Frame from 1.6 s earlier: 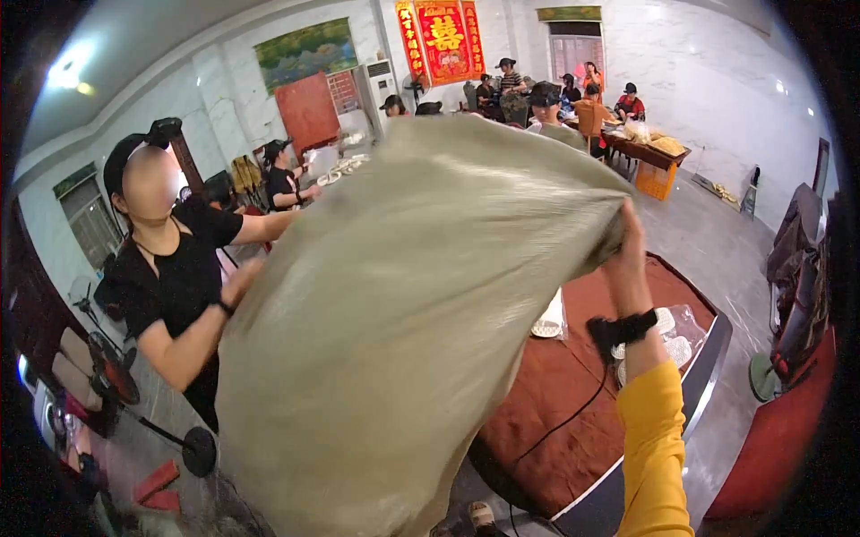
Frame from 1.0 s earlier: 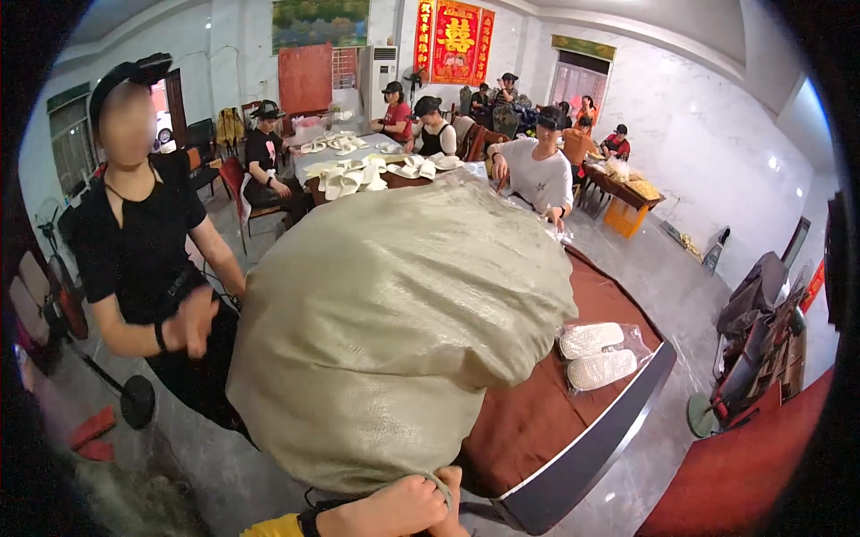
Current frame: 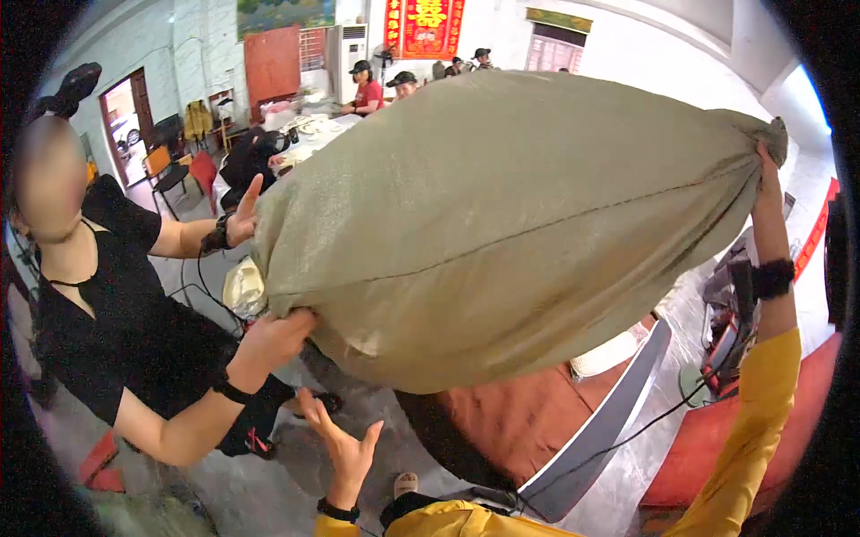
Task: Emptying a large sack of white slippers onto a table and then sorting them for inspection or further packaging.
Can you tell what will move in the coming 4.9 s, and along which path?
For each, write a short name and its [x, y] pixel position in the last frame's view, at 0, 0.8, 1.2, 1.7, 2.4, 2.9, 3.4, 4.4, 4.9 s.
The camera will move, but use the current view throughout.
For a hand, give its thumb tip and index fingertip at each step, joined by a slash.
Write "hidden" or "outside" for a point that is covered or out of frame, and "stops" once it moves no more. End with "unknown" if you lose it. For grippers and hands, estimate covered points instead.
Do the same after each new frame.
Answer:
large green woven sack: [497, 228] [527, 289] [553, 277] [613, 211] [627, 230] [596, 275] [679, 202] [608, 189] [630, 197]
left hand: [375, 420]/[316, 396] [385, 361]/[346, 346] [434, 358]/[387, 329] [540, 333]/[500, 325] [583, 326]/[580, 309] [558, 358]/[540, 342] [623, 222]/[627, 187] [601, 307]/[582, 314] [584, 301]/[588, 304]
right hand: [759, 140]/[740, 136] [588, 405]/[598, 332] [635, 345]/[629, 325] [740, 202]/[724, 192] [708, 204]/[691, 195] [665, 309]/[668, 294] [710, 163]/[705, 152] [703, 191]/[688, 183] [714, 205]/[700, 195]

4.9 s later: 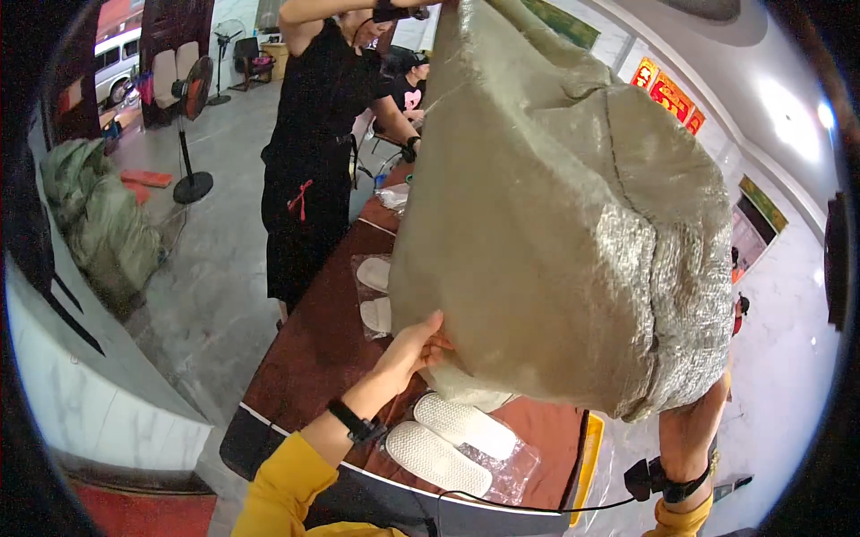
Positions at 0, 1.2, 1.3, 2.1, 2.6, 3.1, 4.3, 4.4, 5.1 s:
large green woven sack: [558, 228] [540, 213] [549, 219] [531, 222] [547, 231] [524, 263] [521, 212] [521, 208] [534, 216]
heap of bagged white slippers: hidden hidden hidden hidden hidden hidden [375, 297] [381, 292] [393, 285]
left hand: [438, 317]/[445, 333] [512, 259]/[493, 220] [501, 308]/[485, 241] [466, 356]/[455, 288] [377, 303]/[351, 268] [379, 298]/[353, 276] [335, 268]/[327, 257] [347, 262]/[337, 248] [356, 266]/[344, 252]
right hand: [715, 360]/[700, 329] [719, 135]/[705, 129] [718, 158]/[706, 148] [705, 291]/[702, 274] [765, 207]/[762, 198] [638, 363]/[652, 349] [752, 203]/[740, 194] [753, 199]/[740, 191] [670, 292]/[667, 285]

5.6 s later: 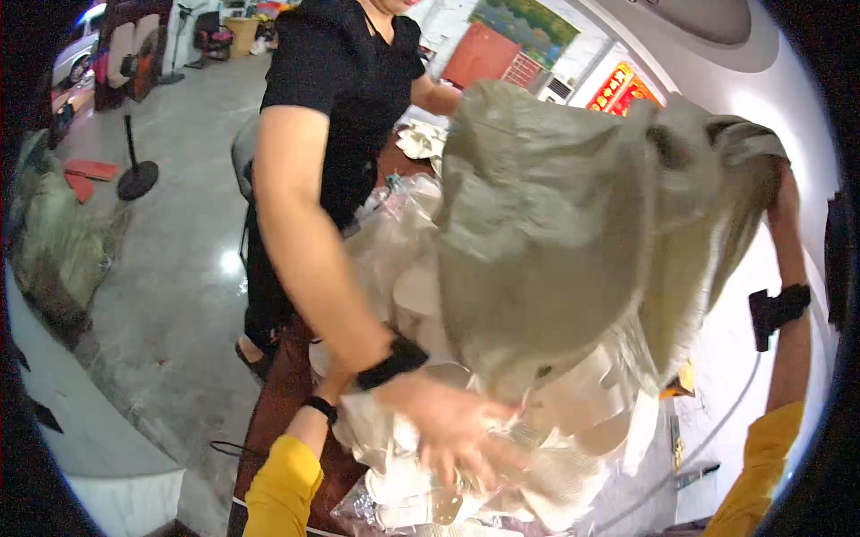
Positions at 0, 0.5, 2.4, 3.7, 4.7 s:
large green woven sack: [591, 228] [590, 206] stops
heap of bagged white slippers: [449, 364] [478, 393] [496, 395] [463, 387] [500, 352]
right hand: [801, 192]/[790, 180] [611, 451]/[623, 440] [505, 487]/[501, 467] [533, 510]/[550, 507] outside

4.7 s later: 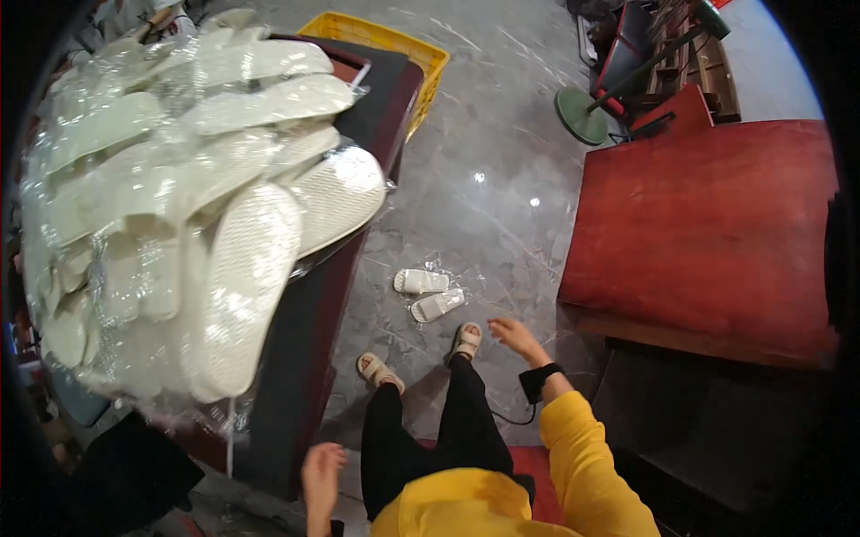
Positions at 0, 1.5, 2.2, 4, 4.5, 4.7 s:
heap of bagged white slippers: [181, 215] [181, 215] [181, 215] [181, 215] [143, 152] [134, 149]
pair of white slippers in a clear bag: [429, 294] [556, 321] [370, 480] hidden hidden hidden
left hand: [329, 452]/[336, 450] [425, 436]/[419, 425] [349, 482]/[334, 469] [145, 462]/[144, 451] [109, 421]/[109, 410] [87, 401]/[87, 391]
right hand: [491, 326]/[488, 323] [566, 329]/[566, 325] [423, 529]/[415, 519] unknown

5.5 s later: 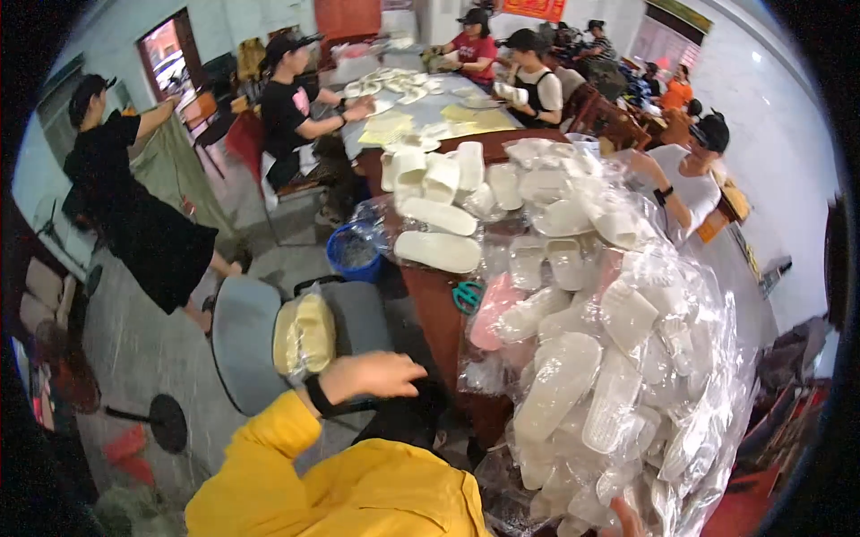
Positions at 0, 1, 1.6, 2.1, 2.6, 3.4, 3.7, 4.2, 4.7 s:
clear plastic bag: [419, 235] [419, 235] [441, 201] [456, 106] [461, 89] [473, 230] [465, 231] [477, 241] [475, 232]
white slipper: [437, 251] [437, 251] [432, 239] [488, 132] [479, 171] stops
white slipper: [437, 216] [437, 216] [456, 211] [445, 138] [432, 146] stops
left hand: [415, 396]/[422, 373] [391, 217]/[379, 212] [435, 196]/[411, 173] [404, 180]/[410, 187] [431, 203]/[429, 195] [445, 201]/[442, 184] [459, 219]/[455, 217] [460, 233]/[468, 219] [458, 213]/[471, 197]
right hand: [611, 529]/[622, 507] [476, 235]/[501, 224] [484, 215]/[486, 220] [496, 130]/[494, 134] [506, 123]/[518, 114] [519, 288]/[531, 280] [509, 284]/[515, 285] [543, 289]/[548, 287] [532, 273]/[532, 278]

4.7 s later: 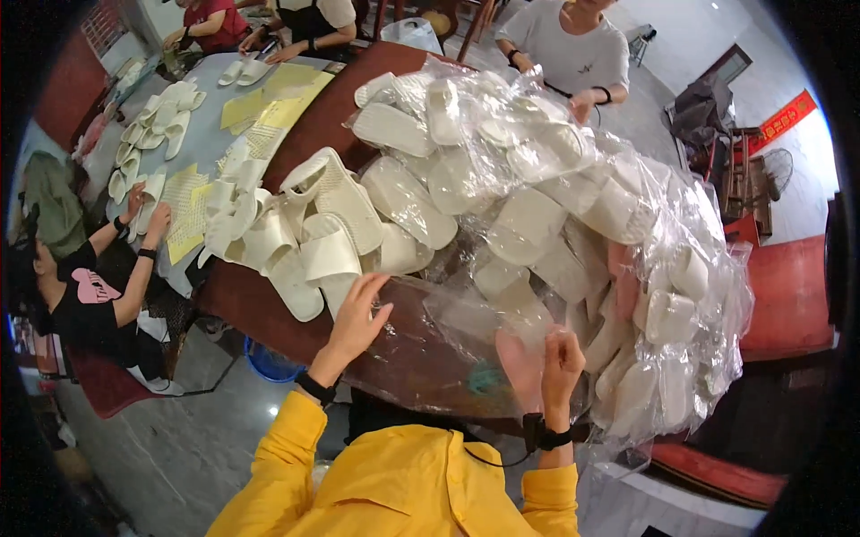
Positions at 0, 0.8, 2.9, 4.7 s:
clear plastic bag: [457, 349] [387, 414] [448, 381] [441, 371]
green-handled scissors: [482, 379] [482, 379] hidden [554, 409]
left hand: [389, 309]/[384, 274] [288, 389]/[292, 389] [420, 335]/[438, 327] [408, 310]/[421, 302]
right hand: [549, 338]/[550, 338] [481, 402]/[477, 400] [532, 364]/[531, 347] [558, 388]/[561, 380]

